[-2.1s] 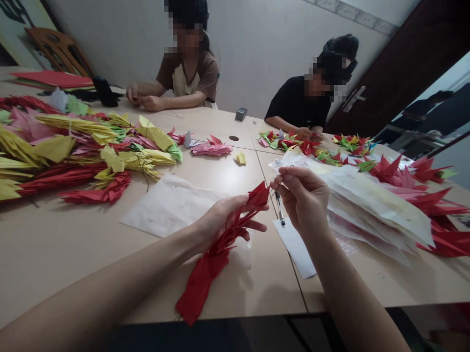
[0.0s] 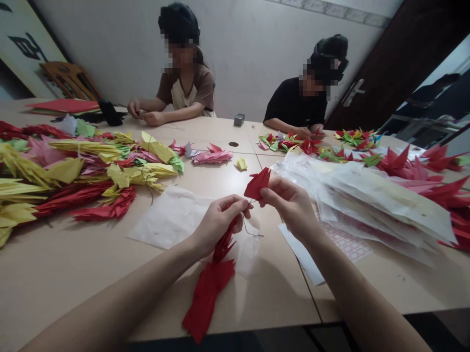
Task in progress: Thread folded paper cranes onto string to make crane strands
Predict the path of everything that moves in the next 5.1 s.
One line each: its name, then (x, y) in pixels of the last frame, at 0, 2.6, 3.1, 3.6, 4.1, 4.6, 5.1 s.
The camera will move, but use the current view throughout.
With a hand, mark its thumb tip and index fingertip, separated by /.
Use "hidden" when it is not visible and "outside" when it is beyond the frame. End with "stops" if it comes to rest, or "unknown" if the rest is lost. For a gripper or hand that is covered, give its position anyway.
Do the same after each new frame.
strand of red paper cranes: (222, 256) (219, 261) (223, 256) (219, 261) (219, 258) (221, 265) (236, 288)
left hand: (250, 200)/(250, 211) (246, 197)/(248, 206) (243, 193)/(245, 202) (245, 196)/(246, 203) (240, 191)/(240, 199) (252, 202)/(249, 211) (261, 220)/(259, 231)

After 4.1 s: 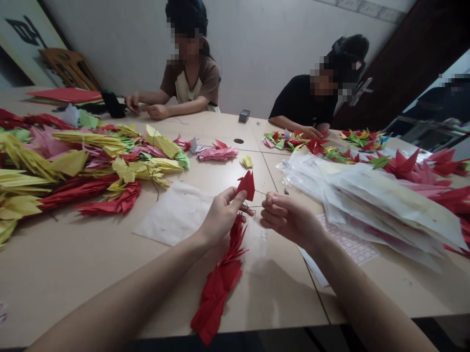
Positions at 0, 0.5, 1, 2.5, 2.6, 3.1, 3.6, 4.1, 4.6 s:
strand of red paper cranes: (230, 257) (231, 265) (246, 288) (263, 272) (263, 270) (262, 253) (246, 256) (250, 240) (260, 234)
left hand: (251, 190)/(250, 198) (263, 202)/(259, 211) (271, 220)/(269, 231) (265, 209)/(267, 217) (260, 205)/(264, 211) (245, 190)/(249, 194) (249, 190)/(249, 193) (237, 182)/(241, 187) (243, 185)/(248, 189)
right hand: (269, 199)/(276, 210) (326, 159)/(328, 172) (337, 155)/(339, 160) (266, 196)/(258, 194) (267, 192)/(263, 183) (255, 215)/(262, 213) (246, 211)/(249, 215) (248, 211)/(243, 213) (249, 206)/(250, 212)

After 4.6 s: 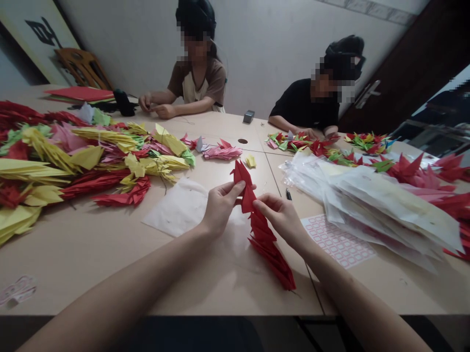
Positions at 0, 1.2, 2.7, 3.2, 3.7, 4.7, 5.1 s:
strand of red paper cranes: (261, 228) (270, 225) (273, 230) stops
left hand: (246, 181)/(251, 186) (246, 181)/(256, 186) (245, 173)/(250, 180) (240, 172)/(240, 173) (259, 200)/(260, 187) (259, 197)/(262, 189) (242, 173)/(236, 169)
right hand: (252, 201)/(253, 208) (261, 194)/(258, 201) (262, 196)/(259, 206) (263, 196)/(262, 207) (264, 195)/(259, 203) (271, 195)/(267, 209) (266, 196)/(261, 205)

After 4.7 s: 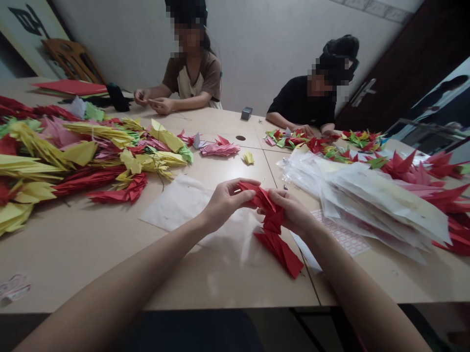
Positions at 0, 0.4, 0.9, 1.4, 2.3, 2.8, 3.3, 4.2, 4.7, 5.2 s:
strand of red paper cranes: (272, 225) (271, 225) (274, 224) (272, 217) (256, 197) (260, 194) (261, 197) (256, 189) stops
left hand: (258, 192)/(260, 185) (240, 168)/(234, 165) (215, 156)/(212, 152) (249, 176)/(248, 185) (244, 174)/(241, 172) (250, 181)/(246, 178) (258, 188)/(253, 186) (243, 175)/(237, 173) (247, 177)/(240, 176) (257, 188)/(247, 179)
right hand: (269, 190)/(265, 205) (264, 192)/(259, 201) (267, 190)/(265, 198) (269, 184)/(266, 191) (261, 193)/(258, 195) (264, 188)/(259, 189) (261, 189)/(261, 192) (266, 190)/(264, 191) (259, 191)/(258, 193) (260, 190)/(259, 192)

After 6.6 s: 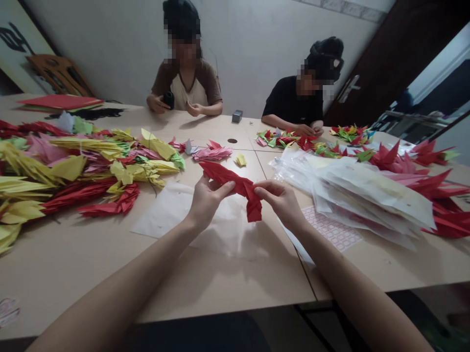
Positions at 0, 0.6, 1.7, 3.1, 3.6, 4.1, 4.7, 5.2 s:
strand of red paper cranes: (239, 186) (241, 189) (236, 182) (236, 184) (230, 180) stops
left hand: (236, 181)/(226, 173) (246, 191)/(233, 179) (228, 174)/(219, 169) (230, 176)/(219, 171) (229, 174)/(217, 169) (227, 173)/(215, 166) (231, 177)/(220, 170) (233, 180)/(223, 172)
right hand: (253, 190)/(252, 189) (251, 191)/(255, 195) (258, 190)/(250, 193) (255, 190)/(249, 188) (253, 192)/(255, 187) (254, 195)/(254, 182) (257, 190)/(261, 182) (253, 190)/(258, 187)

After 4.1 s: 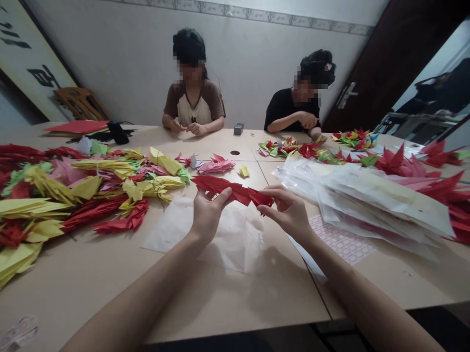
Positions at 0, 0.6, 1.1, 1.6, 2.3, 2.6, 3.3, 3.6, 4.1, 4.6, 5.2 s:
strand of red paper cranes: (237, 193) (235, 193) (237, 195) (234, 196) (231, 189) (228, 188) (229, 191) (242, 209) (245, 213) (261, 239) (278, 255)
left hand: (231, 186)/(219, 180) (235, 190)/(224, 183) (237, 192)/(227, 185) (244, 198)/(227, 186) (232, 188)/(217, 185) (231, 187)/(213, 182) (236, 192)/(218, 180) (248, 207)/(231, 195) (215, 182)/(220, 187) (236, 192)/(236, 193) (237, 191)/(238, 193)
right hand: (258, 207)/(258, 193) (260, 202)/(264, 194) (257, 202)/(262, 198) (255, 202)/(257, 201) (262, 198)/(257, 198) (259, 200)/(255, 201) (255, 203)/(255, 197) (249, 210)/(246, 208) (250, 214)/(246, 215) (247, 214)/(244, 205) (247, 217)/(249, 220)

